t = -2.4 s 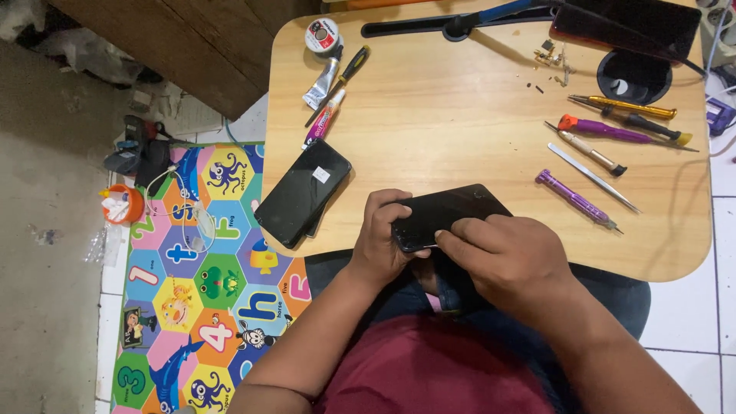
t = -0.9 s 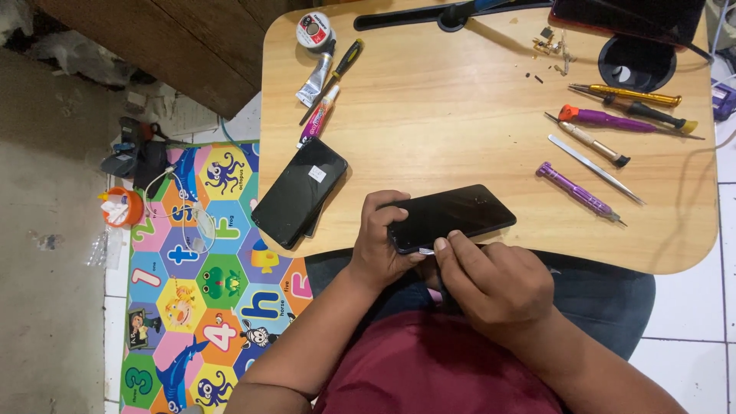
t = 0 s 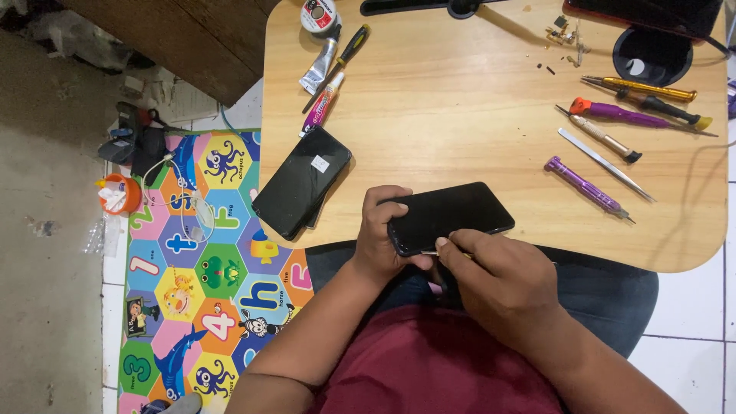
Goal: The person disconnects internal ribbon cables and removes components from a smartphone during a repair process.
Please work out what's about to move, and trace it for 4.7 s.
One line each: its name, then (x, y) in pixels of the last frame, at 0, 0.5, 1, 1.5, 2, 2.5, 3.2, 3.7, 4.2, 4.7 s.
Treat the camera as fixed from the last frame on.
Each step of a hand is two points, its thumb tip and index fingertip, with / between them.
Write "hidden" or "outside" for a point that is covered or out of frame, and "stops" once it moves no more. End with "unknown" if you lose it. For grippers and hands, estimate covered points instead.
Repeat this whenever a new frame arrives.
black smartphone with dark blue frame: (451, 217) (425, 238) (431, 291) (407, 313) (399, 313) (398, 315) (400, 316) (401, 318) (402, 321) (400, 327)
thin yellow-handled pry blade: (451, 254) (455, 247) (473, 266) (461, 301) (458, 304) (458, 301) (459, 305) (462, 304) (465, 306) (463, 310)
left hand: (432, 271)/(400, 208) (428, 239)/(408, 169) (444, 299)/(455, 214) (427, 312)/(462, 266) (430, 295)/(461, 281) (427, 300)/(465, 280) (425, 304)/(461, 283) (424, 306)/(460, 282) (422, 313)/(461, 287) (428, 327)/(448, 279)
right hand: (451, 253)/(443, 243) (466, 260)/(459, 245) (482, 281)/(471, 258) (477, 299)/(466, 296) (479, 306)/(463, 296) (482, 305)/(464, 292) (475, 311)/(463, 296) (485, 309)/(467, 294) (487, 314)/(466, 295) (489, 317)/(466, 306)

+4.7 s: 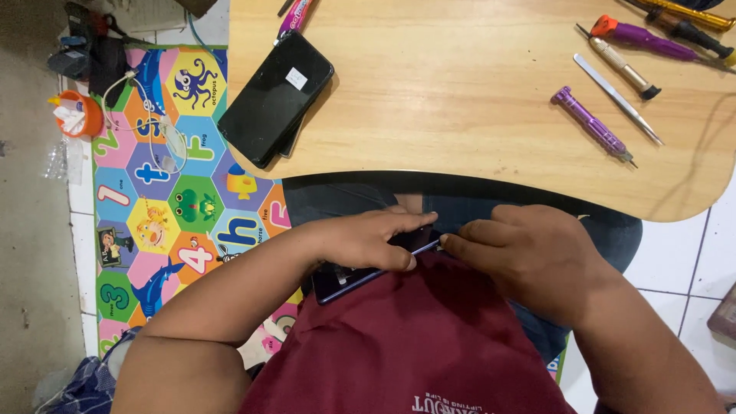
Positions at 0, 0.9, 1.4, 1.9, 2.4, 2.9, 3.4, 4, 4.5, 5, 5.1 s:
black smartphone with dark blue frame: (376, 265) (379, 270) (375, 265) (379, 276) (383, 266) (407, 240) (403, 241) stops
thin yellow-handled pry blade: (443, 247) (441, 248) (442, 248) (446, 259) (463, 239) (484, 216) (483, 223) (483, 224) stops
left hand: (404, 265)/(430, 219) (407, 262)/(441, 239) (406, 253)/(429, 253) (412, 268)/(436, 243) (413, 258)/(444, 221) (441, 229)/(472, 184) (438, 233)/(474, 205) (437, 237)/(482, 221) (439, 230)/(479, 211) stops
right hand: (469, 256)/(446, 243) (459, 256)/(445, 240) (461, 252)/(437, 240) (468, 261)/(454, 257) (479, 250)/(461, 234) (508, 214)/(497, 211) (510, 221)/(493, 213) (515, 229)/(492, 221) (502, 224)/(493, 218) (501, 225)/(492, 225) (505, 230)/(492, 227)

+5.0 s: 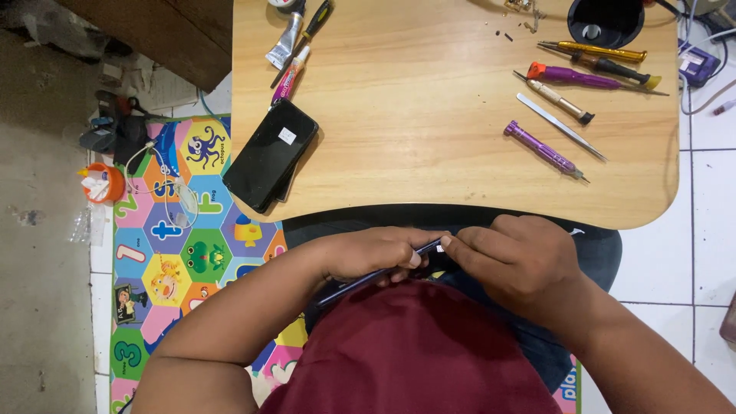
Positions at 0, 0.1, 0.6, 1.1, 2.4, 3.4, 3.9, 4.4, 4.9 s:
black smartphone with dark blue frame: (381, 271) (381, 271) (411, 258) (425, 198) (429, 180) (426, 175) (420, 176) (416, 182) (419, 187)
thin yellow-handled pry blade: (444, 250) (444, 248) (463, 222) hidden (418, 192) (412, 199) (409, 202) (402, 203) (401, 204)
left hand: (409, 260)/(449, 237) (410, 258)/(450, 235) (430, 248)/(445, 181) (405, 199)/(382, 160) (400, 198)/(400, 178) (396, 194)/(402, 179) (393, 199)/(398, 180) (393, 200)/(397, 184) (393, 212)/(401, 187)
right hand: (457, 244)/(451, 244) (462, 247)/(451, 246) (472, 218)/(458, 215) (471, 216)/(466, 211) (441, 194)/(418, 184) (425, 194)/(411, 187) (427, 209)/(409, 198) (414, 207)/(405, 197) (415, 203)/(405, 196)

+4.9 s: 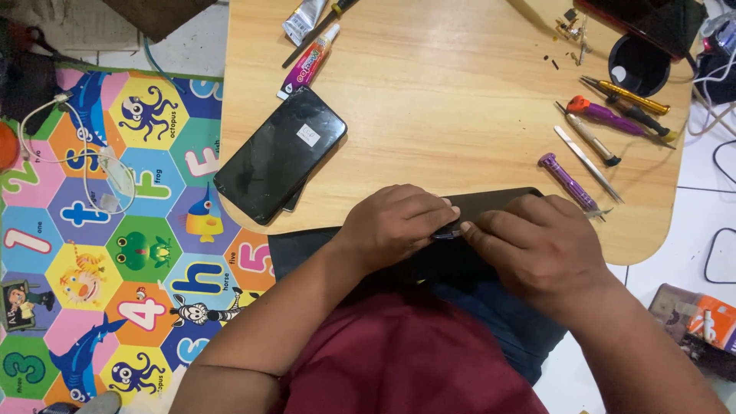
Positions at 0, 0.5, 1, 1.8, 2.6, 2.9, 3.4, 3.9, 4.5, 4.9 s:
black smartphone with dark blue frame: (474, 214) (482, 215) (479, 190) (486, 192) (479, 182) (473, 182) (473, 205) (477, 206) (485, 196) (477, 198)
thin yellow-handled pry blade: (460, 235) (462, 237) (482, 242) (475, 251) (488, 251) (491, 254) (497, 259) (494, 263) (500, 255) (504, 261)
left hand: (434, 234)/(455, 212) (435, 235)/(456, 213) (447, 209)/(456, 193) (434, 238)/(456, 199) (462, 234)/(464, 197) (447, 262)/(496, 173) (462, 248)/(501, 157) (470, 248)/(499, 161) (474, 235)/(511, 151) (469, 243)/(505, 166)
right hand: (477, 236)/(467, 227) (478, 243)/(466, 230) (488, 245)/(486, 232) (475, 257)/(471, 244) (485, 260)/(487, 234) (492, 268)/(488, 242) (498, 273)/(494, 247) (495, 276)/(490, 250) (505, 267)/(502, 245) (505, 274)/(503, 243)

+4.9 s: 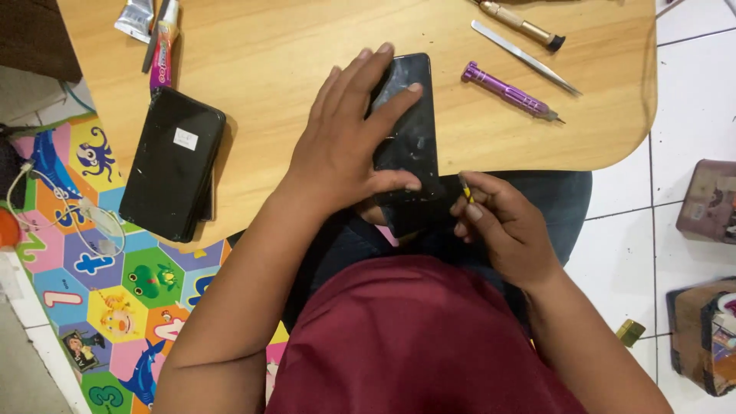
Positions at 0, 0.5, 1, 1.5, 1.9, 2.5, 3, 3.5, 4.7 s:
black smartphone with dark blue frame: (405, 138) (403, 129) (403, 125) (414, 150) (424, 157) (378, 187) (397, 204) (417, 222) (431, 221)
thin yellow-handled pry blade: (469, 197) (462, 224) (450, 194) (455, 238) (457, 244) (459, 258) (447, 307) (430, 317) (425, 324)
left hand: (418, 190)/(417, 90) (393, 205)/(386, 175) (372, 232)/(372, 215) (417, 261)/(411, 215) (435, 284)/(417, 230) (363, 207)/(367, 158) (364, 205)/(386, 179) (388, 215)/(408, 208) (400, 217)/(418, 213)
right hand: (472, 212)/(463, 176) (447, 229)/(446, 186) (422, 191)/(417, 184) (443, 201)/(429, 207) (448, 210)/(441, 220) (420, 268)/(414, 240) (412, 279)/(413, 274) (403, 280)/(421, 298) (420, 279)/(416, 290)

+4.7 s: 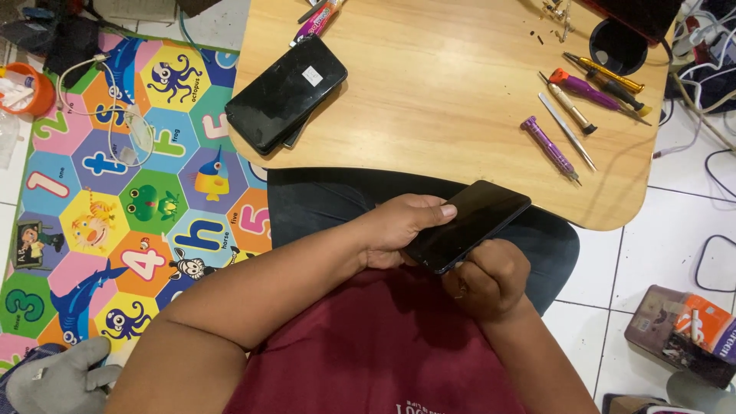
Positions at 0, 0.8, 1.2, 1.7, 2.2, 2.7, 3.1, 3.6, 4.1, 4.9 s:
black smartphone with dark blue frame: (467, 227) (469, 218) (476, 222) (463, 201) (451, 185) (452, 181) (452, 181) (456, 187) (454, 179) (455, 181)
thin yellow-handled pry blade: (457, 285) (467, 278) (466, 279) (481, 248) (466, 248) (454, 242) stops
left hand: (447, 213)/(456, 219) (452, 201)/(461, 212) (455, 211)/(455, 222) (444, 184)/(456, 200) (434, 174)/(448, 181) (430, 173)/(447, 170) (430, 172)/(444, 163) (435, 176)/(454, 174) (431, 172)/(442, 158) (430, 174)/(442, 160)
right hand: (469, 244)/(456, 259) (445, 243)/(460, 243) (440, 245)/(457, 239) (480, 251)/(475, 216) (472, 257)/(469, 237) (468, 250)/(460, 232) (467, 246)/(462, 230) (464, 250)/(459, 234) (462, 248)/(459, 232) (455, 247)/(452, 234)

